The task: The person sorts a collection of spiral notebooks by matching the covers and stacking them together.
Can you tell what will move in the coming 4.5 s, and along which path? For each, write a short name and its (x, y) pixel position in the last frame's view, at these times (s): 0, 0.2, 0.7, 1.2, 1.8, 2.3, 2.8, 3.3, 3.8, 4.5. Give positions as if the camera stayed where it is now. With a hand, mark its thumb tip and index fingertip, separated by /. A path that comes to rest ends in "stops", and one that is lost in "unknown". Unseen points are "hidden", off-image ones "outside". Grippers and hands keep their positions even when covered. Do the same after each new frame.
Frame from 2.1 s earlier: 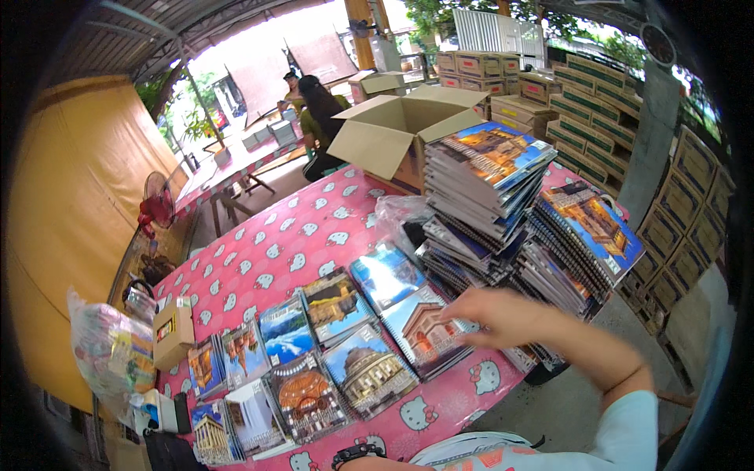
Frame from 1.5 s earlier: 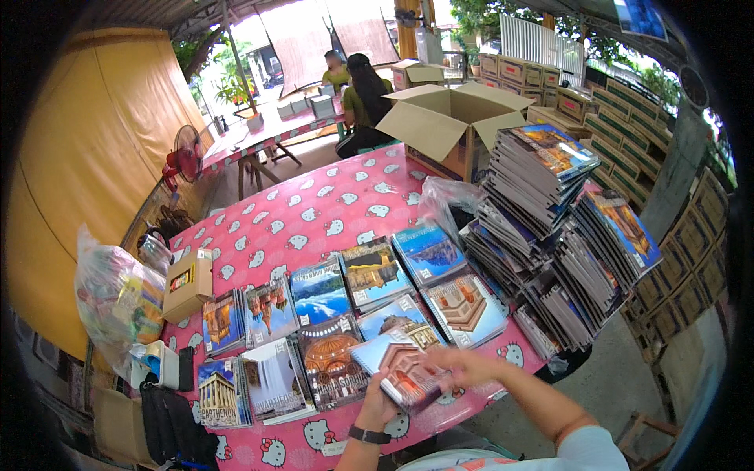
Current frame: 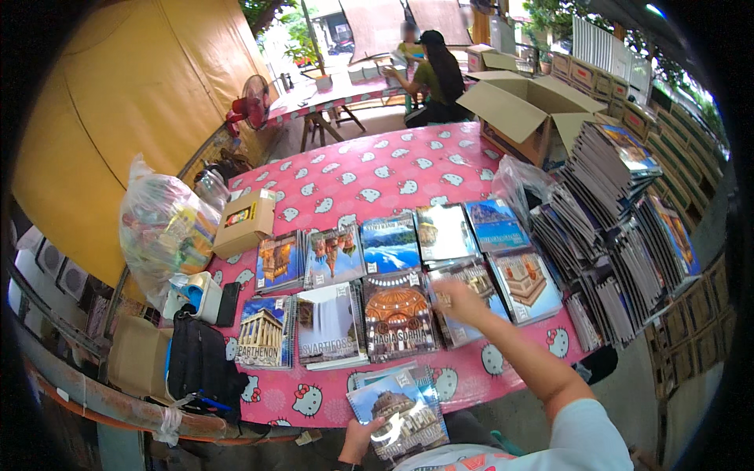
golden castle notebook: (445, 233) (441, 232) (375, 411) hidden hidden hidden hidden hidden hidden hidden
Hagia Sophia notebook: (398, 314) (398, 314) (398, 314) (367, 429) (358, 425) (341, 432) hidden hidden hidden hidden
Rhine River Falls notebook: (390, 245) (390, 245) (390, 245) (390, 245) (389, 245) (344, 374) (316, 438) hidden hidden hidden
Svartifoss waterfall notebook: (329, 321) (329, 321) (329, 321) (329, 321) (329, 321) (329, 321) (315, 336) (316, 429) (284, 434) hidden
St. Basil's Cathedral notebook: (333, 256) (333, 256) (333, 256) (333, 256) (333, 256) (333, 256) (333, 256) (335, 256) (285, 416) hidden
Parthenon notebook: (263, 331) (263, 331) (263, 331) (263, 331) (263, 331) (263, 331) (263, 331) (263, 331) (263, 331) (312, 432)
left hand: (379, 416)/(379, 411) (372, 422)/(367, 416) (344, 411)/(361, 407) (349, 428)/(349, 425) (334, 430)/(333, 430) (314, 436)/(323, 427) (310, 445)/(301, 441) (301, 440)/(298, 434) (282, 427)/(288, 422) (286, 435)/(295, 430)
right hand: (435, 306)/(433, 287) (427, 268)/(429, 245) (402, 367)/(394, 337) (403, 407)/(389, 403) (402, 258)/(419, 239) (388, 359)/(387, 346) (344, 372)/(330, 363) (366, 277)/(348, 268) (327, 406)/(311, 406) (286, 358)/(274, 348)

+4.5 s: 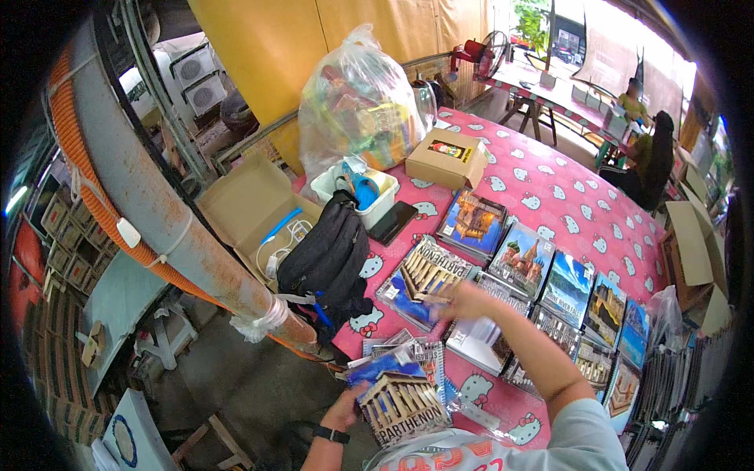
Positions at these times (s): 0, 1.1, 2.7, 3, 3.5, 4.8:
orange and blue cathedral notebook: (474, 223) (431, 406) (658, 459) hidden hidden hidden
Arc de Triomphe notebook: (623, 392) (623, 392) hidden hidden hidden (620, 411)
left hand: (369, 381)/(376, 379) (398, 418)/(397, 388) (636, 458)/(648, 426) unknown
right hand: (439, 319)/(431, 300) (460, 416)/(488, 358) unknown

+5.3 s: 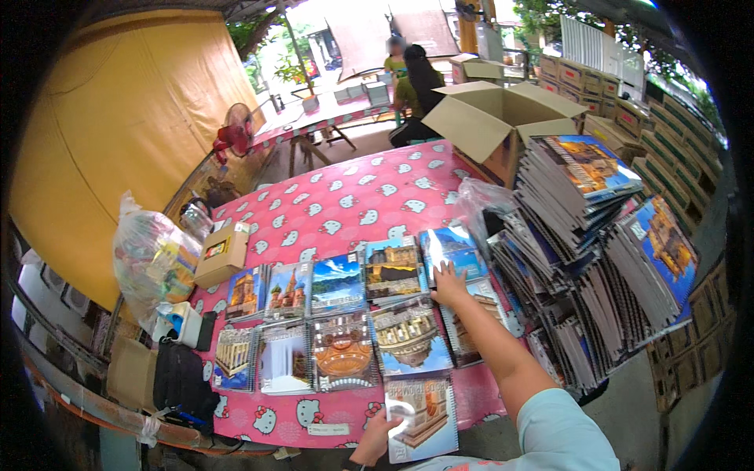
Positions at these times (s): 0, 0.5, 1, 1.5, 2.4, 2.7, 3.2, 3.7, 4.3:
Arc de Triomphe notebook: (422, 418) (372, 433) hidden hidden hidden hidden hidden hidden hidden
blue coastal scene notebook: (452, 253) (409, 268) (339, 438) (340, 455) hidden hidden hidden hidden hidden
domed cathedral notebook: (410, 336) (410, 336) (406, 341) (330, 434) hidden hidden hidden hidden hidden
Hagia Sophia notebook: (343, 350) (343, 350) (343, 350) (343, 350) (292, 431) (314, 444) (307, 444) hidden hidden
Rhine River Falls notebook: (336, 284) (336, 284) (336, 284) (336, 284) (336, 284) (337, 282) (279, 377) (294, 456) hidden
Svartifoss waterfall notebook: (285, 357) (285, 357) (285, 357) (285, 357) (285, 357) (285, 357) (285, 357) (280, 413) (296, 449)
left hand: (400, 418)/(402, 406) (346, 433)/(351, 423) (339, 439)/(340, 430) (319, 437)/(320, 428) (290, 436)/(297, 429) (295, 442)/(294, 435) (268, 439)/(283, 436) (267, 448)/(279, 446) (274, 454)/(277, 452)
right hand: (433, 294)/(436, 267) (434, 287)/(431, 283) (431, 388)/(416, 372) (395, 297)/(391, 272) (318, 449)/(307, 444) (334, 310)/(332, 289) (299, 388)/(299, 382) (288, 426)/(284, 416) (293, 300)/(293, 295)

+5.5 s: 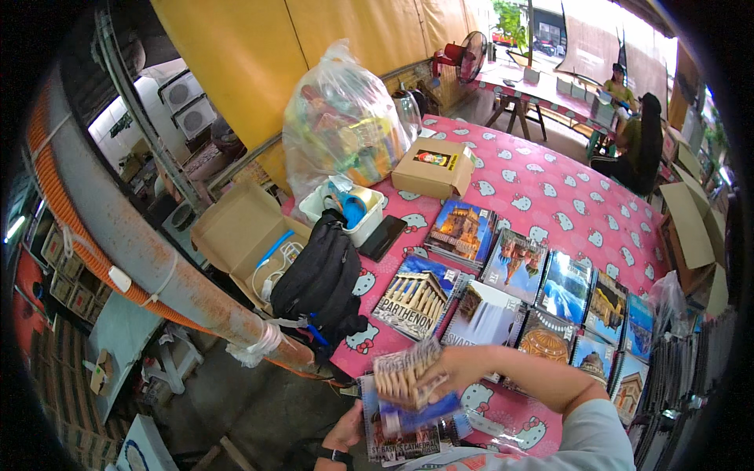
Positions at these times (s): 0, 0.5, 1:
Parthenon notebook: (415, 386) (412, 411) hidden
orange and blue cathedral notebook: (461, 230) (460, 231) (415, 431)
left hand: (370, 411)/(378, 397) (382, 411)/(377, 400) (403, 427)/(396, 397)
right hand: (428, 352)/(419, 344) (461, 262)/(457, 254) (447, 423)/(476, 381)

